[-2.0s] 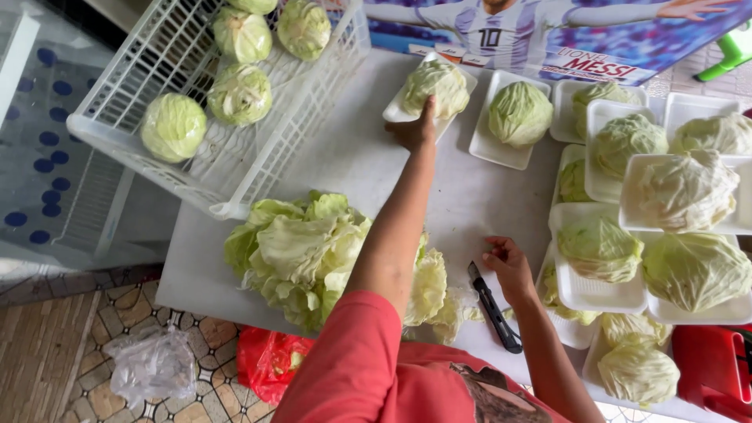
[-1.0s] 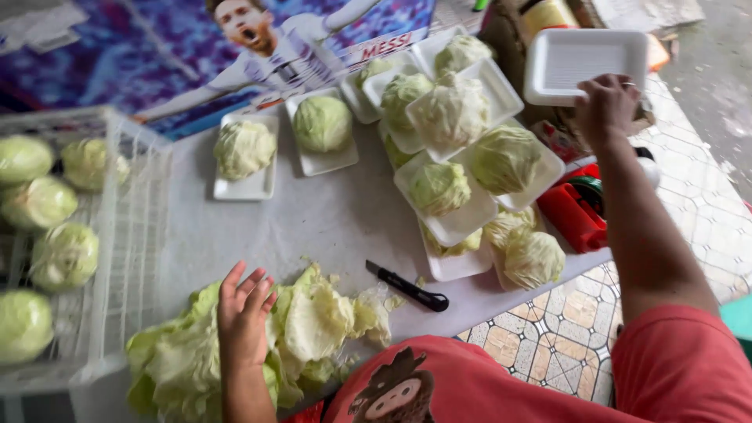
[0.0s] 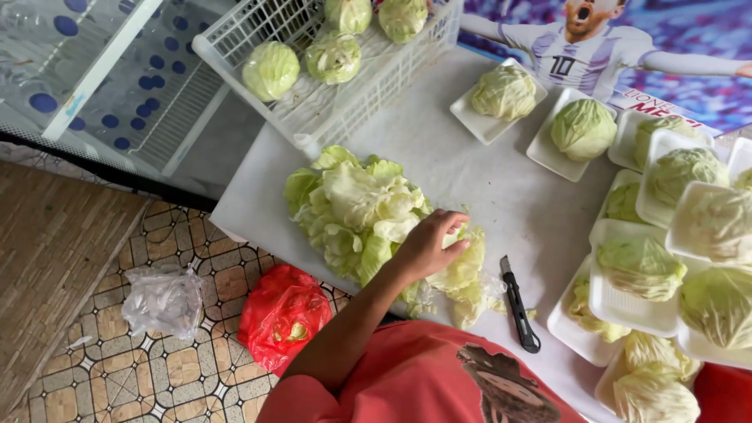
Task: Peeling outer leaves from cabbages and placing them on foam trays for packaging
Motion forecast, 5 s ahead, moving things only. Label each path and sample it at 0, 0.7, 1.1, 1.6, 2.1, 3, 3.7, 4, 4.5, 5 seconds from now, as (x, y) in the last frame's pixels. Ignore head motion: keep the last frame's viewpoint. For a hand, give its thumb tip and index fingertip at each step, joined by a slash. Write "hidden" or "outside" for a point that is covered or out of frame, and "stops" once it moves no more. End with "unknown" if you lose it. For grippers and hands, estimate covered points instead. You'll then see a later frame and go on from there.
pale green cabbage: (270, 71) (270, 71) (270, 71) (281, 31) (419, 179) (515, 259) (512, 259) (512, 266) (504, 273) (485, 263)
black-handled knife: (518, 305) (518, 305) (518, 305) (518, 305) (509, 288) (583, 334) (606, 321) (604, 305) (584, 297) (571, 291)
left hand: (464, 247)/(467, 221) (314, 117)/(311, 99) (299, 67)/(275, 31) (291, 29)/outside (378, 157)/(403, 155) (505, 268)/(499, 217) (509, 278)/(505, 209) (510, 272)/(505, 221) (506, 283)/(509, 230) (476, 258)/(486, 222)

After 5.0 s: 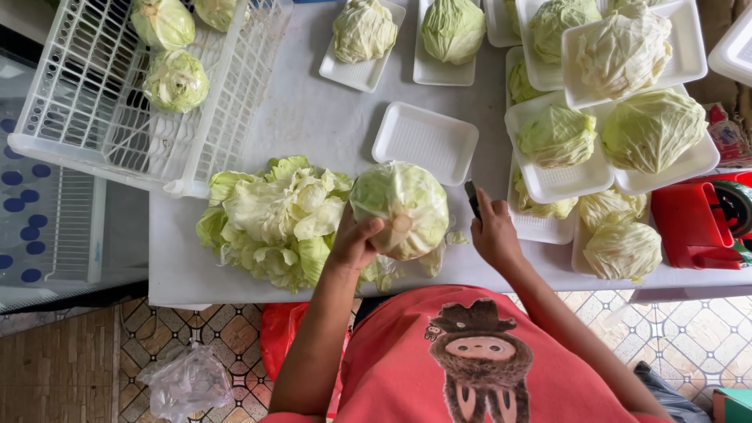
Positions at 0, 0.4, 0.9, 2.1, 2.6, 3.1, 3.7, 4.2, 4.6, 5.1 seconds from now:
pale green cabbage: (399, 210) (417, 210) (422, 230) (445, 225) (441, 232) (449, 207) (359, 186) (401, 174) (438, 185) (455, 185)
black-handled knife: (474, 201) (488, 240) stops
clear plastic wrap: hidden (453, 225) (458, 217) (472, 195) (474, 205) (476, 204) (487, 186) hidden hidden hidden
left hand: (383, 213)/(382, 172) (417, 237)/(399, 164) (418, 259)/(411, 185) (469, 252)/(439, 179) (441, 285)/(445, 188) (470, 235)/(453, 172) (313, 183)/(339, 160) (359, 178)/(367, 164) (418, 202)/(395, 160) (441, 206)/(440, 208)
right hand: (476, 219)/(480, 188) (452, 216)/(465, 189) (472, 190)/(472, 186) (477, 196)/(474, 186) (477, 196)/(470, 194) (486, 200)/(486, 200) (474, 217)/(473, 226) (425, 242)/(431, 226) (476, 182)/(461, 160) (478, 191)/(488, 170)

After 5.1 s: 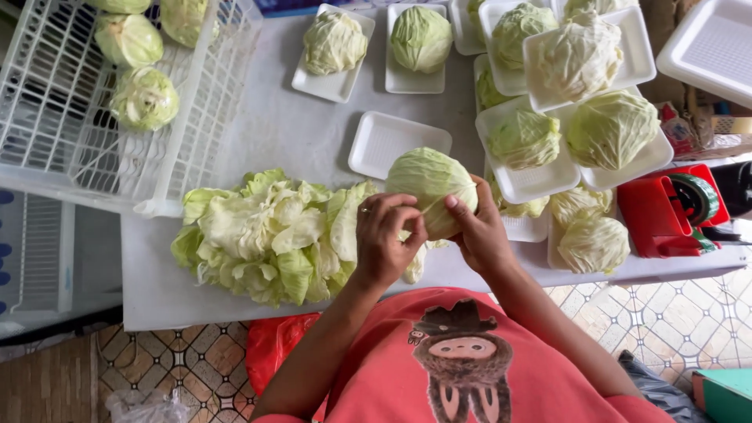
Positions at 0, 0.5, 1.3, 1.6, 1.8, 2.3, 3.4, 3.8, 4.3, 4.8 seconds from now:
pale green cabbage: (431, 192) (429, 205) (515, 152) (468, 162) (441, 177) (411, 181) (445, 193) (439, 213) (452, 224) (524, 225)
loose cabbage leaf: hidden (385, 189) (424, 259) (405, 244) (409, 244) hidden hidden hidden hidden hidden
loose cabbage leaf: hidden hidden hidden hidden hidden hidden (403, 201) (383, 201) (386, 209) (408, 231)
left hand: (417, 213)/(416, 216) (371, 163)/(370, 153) (414, 247)/(429, 235) (399, 252)/(398, 215) (428, 224)/(384, 157) (362, 168)/(423, 177) (394, 211)/(394, 205) (346, 181)/(357, 179) (413, 239)/(399, 185) (390, 217)/(395, 210)
right hand: (452, 196)/(461, 175) (451, 210)/(458, 179) (527, 166)/(482, 153) (517, 165)/(480, 156) (487, 180)/(474, 156) (470, 199)/(472, 163) (472, 211)/(463, 163) (488, 180)/(437, 167) (493, 204)/(438, 190) (525, 203)/(464, 185)

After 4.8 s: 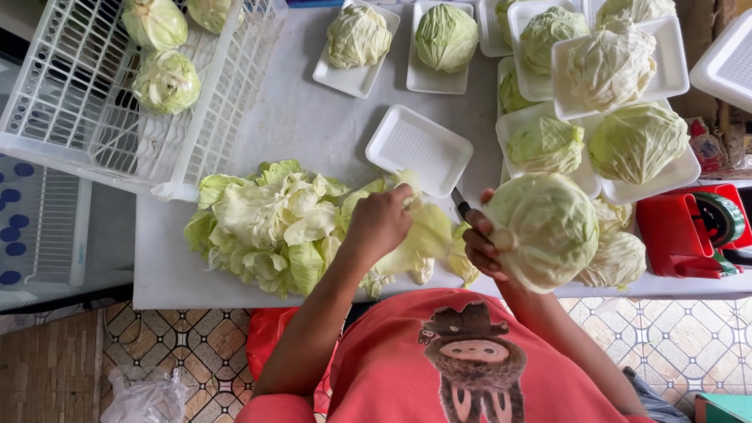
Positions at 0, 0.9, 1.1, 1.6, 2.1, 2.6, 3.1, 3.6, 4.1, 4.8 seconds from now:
pale green cabbage: (542, 231) (456, 230) (451, 223) (454, 211) (469, 205) (482, 198) (443, 134) (399, 143) (413, 131) (422, 124)
white foam tray: (419, 150) (419, 150) (419, 150) (419, 150) (419, 150) (419, 150) (419, 150) (419, 150) (409, 139) (417, 131)
loose cabbage leaf: (421, 229) (444, 252) stops
left hand: (404, 214)/(409, 207) (454, 275)/(437, 173) (433, 213)/(428, 169) (399, 189)/(416, 173) (469, 247)/(466, 215) (466, 229)/(467, 226) (376, 195)/(390, 211) (426, 235)/(423, 221) (416, 156)/(404, 130) (440, 172)/(398, 104)
right hand: (544, 210)/(484, 187) (503, 256)/(504, 191) (543, 207)/(488, 165) (517, 207)/(464, 176) (511, 207)/(469, 175) (476, 228)/(490, 170) (463, 140)/(470, 124) (431, 150)/(431, 136) (457, 157)/(469, 144) (457, 166)/(471, 146)

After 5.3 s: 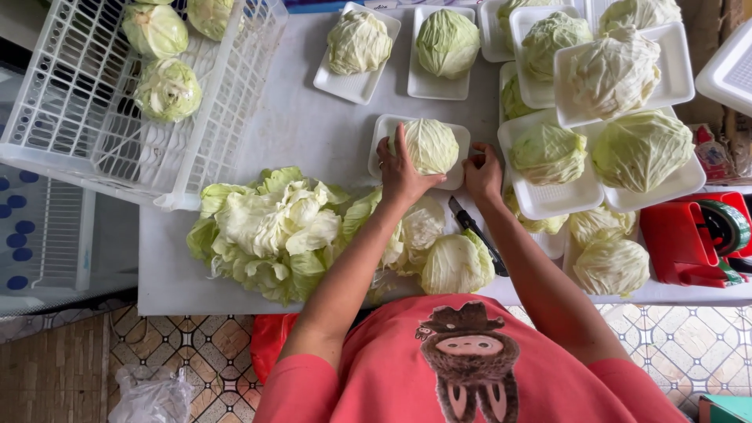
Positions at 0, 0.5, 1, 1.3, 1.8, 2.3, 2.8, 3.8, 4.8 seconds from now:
pale green cabbage: (427, 147) (412, 156) (412, 156) (412, 156) (433, 136) (407, 121) (432, 155) (437, 177) (436, 190)
white foam tray: (419, 153) (408, 165) stops
black-handled knife: (476, 234) (476, 234) (462, 216) (467, 211) (478, 200) (483, 205) (456, 206) (476, 214) (477, 218)
left hand: (448, 181)/(400, 122) (366, 146)/(363, 139) (490, 405)/(517, 390) (449, 342)/(489, 312) (437, 172)/(442, 117) (387, 111)/(392, 106) (411, 157)/(409, 129) (417, 163)/(420, 149) (414, 170)/(418, 157)
right hand: (466, 161)/(472, 146) (475, 187)/(475, 177) (468, 223)/(474, 209) (481, 214)/(482, 220) (480, 208)/(481, 198) (489, 188)/(482, 158) (469, 205)/(481, 152) (477, 219)/(471, 159) (467, 219)/(455, 171)

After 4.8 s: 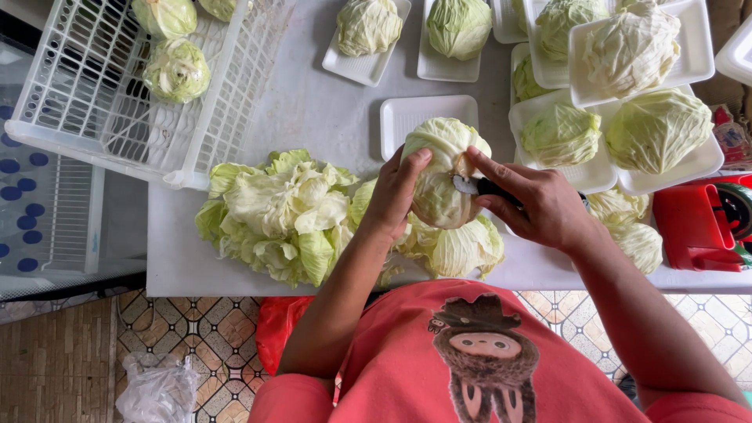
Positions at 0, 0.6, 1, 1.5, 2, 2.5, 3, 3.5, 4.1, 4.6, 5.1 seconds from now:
pale green cabbage: (445, 173) (446, 177) (448, 182) (448, 216) (444, 224) (438, 182) (439, 168) (455, 168) (457, 165) (451, 165) (457, 157)
black-handled knife: (491, 188) (503, 181) (505, 186) (514, 209) (508, 209) (529, 190) (497, 227) (513, 237) stops
left hand: (425, 151)/(428, 140) (430, 161)/(430, 145) (432, 166)/(434, 151) (446, 182)/(457, 190) (448, 192)/(455, 204) (423, 164)/(432, 149) (438, 173)/(421, 119) (453, 205)/(431, 130) (432, 185)/(422, 144) (418, 164)/(470, 177) (418, 162)/(454, 158)
right hand: (478, 198)/(467, 149) (480, 192)/(464, 155) (486, 191)/(469, 162) (488, 217)/(462, 200) (491, 222)/(460, 211) (514, 174)/(495, 150) (471, 217)/(481, 191) (498, 182)/(472, 147) (483, 208)/(503, 143) (502, 185)/(498, 178) (492, 192)/(498, 186)

